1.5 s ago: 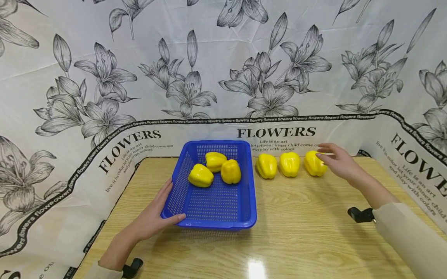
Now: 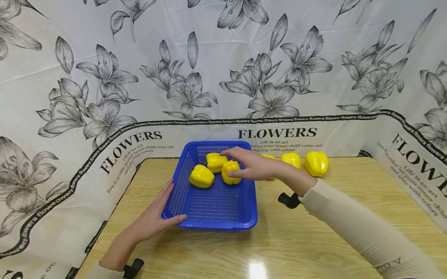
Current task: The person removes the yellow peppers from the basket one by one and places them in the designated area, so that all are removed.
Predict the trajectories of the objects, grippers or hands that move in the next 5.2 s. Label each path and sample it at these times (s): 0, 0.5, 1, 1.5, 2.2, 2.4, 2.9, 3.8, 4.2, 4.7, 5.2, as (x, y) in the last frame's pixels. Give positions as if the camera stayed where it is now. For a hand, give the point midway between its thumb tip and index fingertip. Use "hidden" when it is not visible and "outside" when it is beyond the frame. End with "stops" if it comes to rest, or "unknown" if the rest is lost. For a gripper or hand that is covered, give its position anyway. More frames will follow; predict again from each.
yellow bell pepper: (201, 177) (201, 177) (201, 177) (201, 177) (200, 177) (197, 178) (195, 165) (211, 158) (224, 158) (238, 164) (246, 165)
right hand: (230, 164) (213, 161) (206, 162) (202, 169) (203, 172) (203, 170) (204, 158) (220, 150) (233, 150) (246, 155) (254, 156)

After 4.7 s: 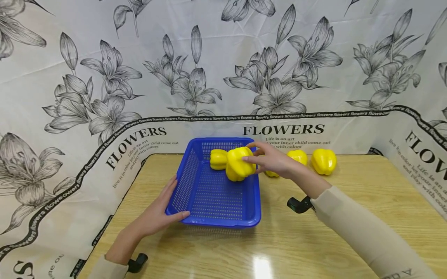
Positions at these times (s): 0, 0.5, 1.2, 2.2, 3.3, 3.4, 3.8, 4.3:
yellow bell pepper: (242, 162) (250, 163) (264, 166) (276, 188) (278, 194) stops
right hand: (250, 152) (259, 154) (273, 158) (285, 179) (291, 187) (291, 187) (292, 188) (293, 178)

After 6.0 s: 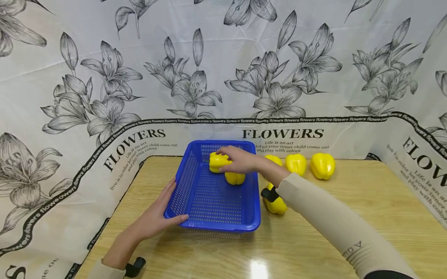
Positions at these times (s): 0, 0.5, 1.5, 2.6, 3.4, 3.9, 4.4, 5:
yellow bell pepper: (219, 162) (218, 162) (215, 165) (203, 158) (227, 158) (244, 161) (263, 166) (282, 171)
right hand: (224, 161) (219, 158) (219, 163) (211, 151) (238, 150) (255, 153) (271, 158) (292, 163)

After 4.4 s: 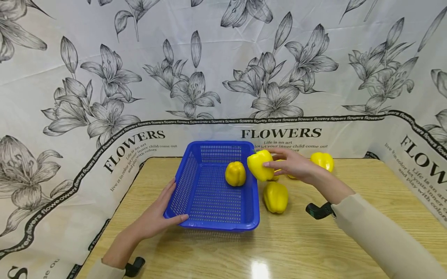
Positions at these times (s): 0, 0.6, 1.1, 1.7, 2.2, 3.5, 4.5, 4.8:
yellow bell pepper: (261, 165) (281, 170) (295, 175) (303, 194) (307, 195) stops
right hand: (270, 157) (290, 162) (305, 168) (313, 185) (316, 189) (318, 179) (267, 165) (252, 164)

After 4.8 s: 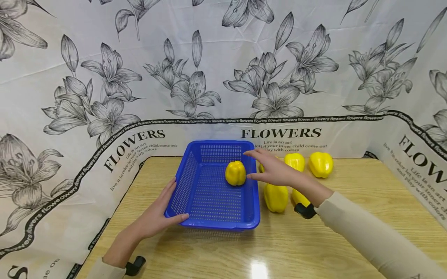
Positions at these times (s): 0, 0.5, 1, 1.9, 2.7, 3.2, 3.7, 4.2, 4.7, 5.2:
yellow bell pepper: (235, 173) (235, 173) (234, 174) (229, 178) (225, 179) (217, 185) (219, 191) (216, 187) (222, 177) (233, 172)
right hand: (252, 165) (236, 171) (236, 172) (232, 177) (229, 176) (225, 179) (229, 191) (225, 188) (231, 177) (240, 168)

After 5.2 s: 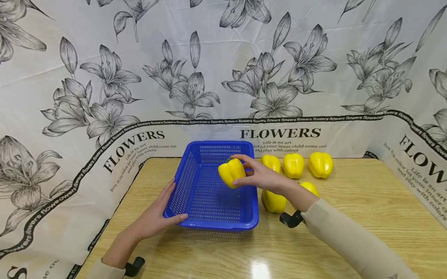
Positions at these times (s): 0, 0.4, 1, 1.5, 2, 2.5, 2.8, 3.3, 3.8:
yellow bell pepper: (232, 173) (241, 172) (260, 170) (273, 172) (292, 171) (316, 170) (328, 173) (333, 186) (338, 195)
right hand: (238, 169) (248, 168) (266, 167) (280, 169) (300, 167) (323, 166) (335, 170) (341, 182) (348, 192)

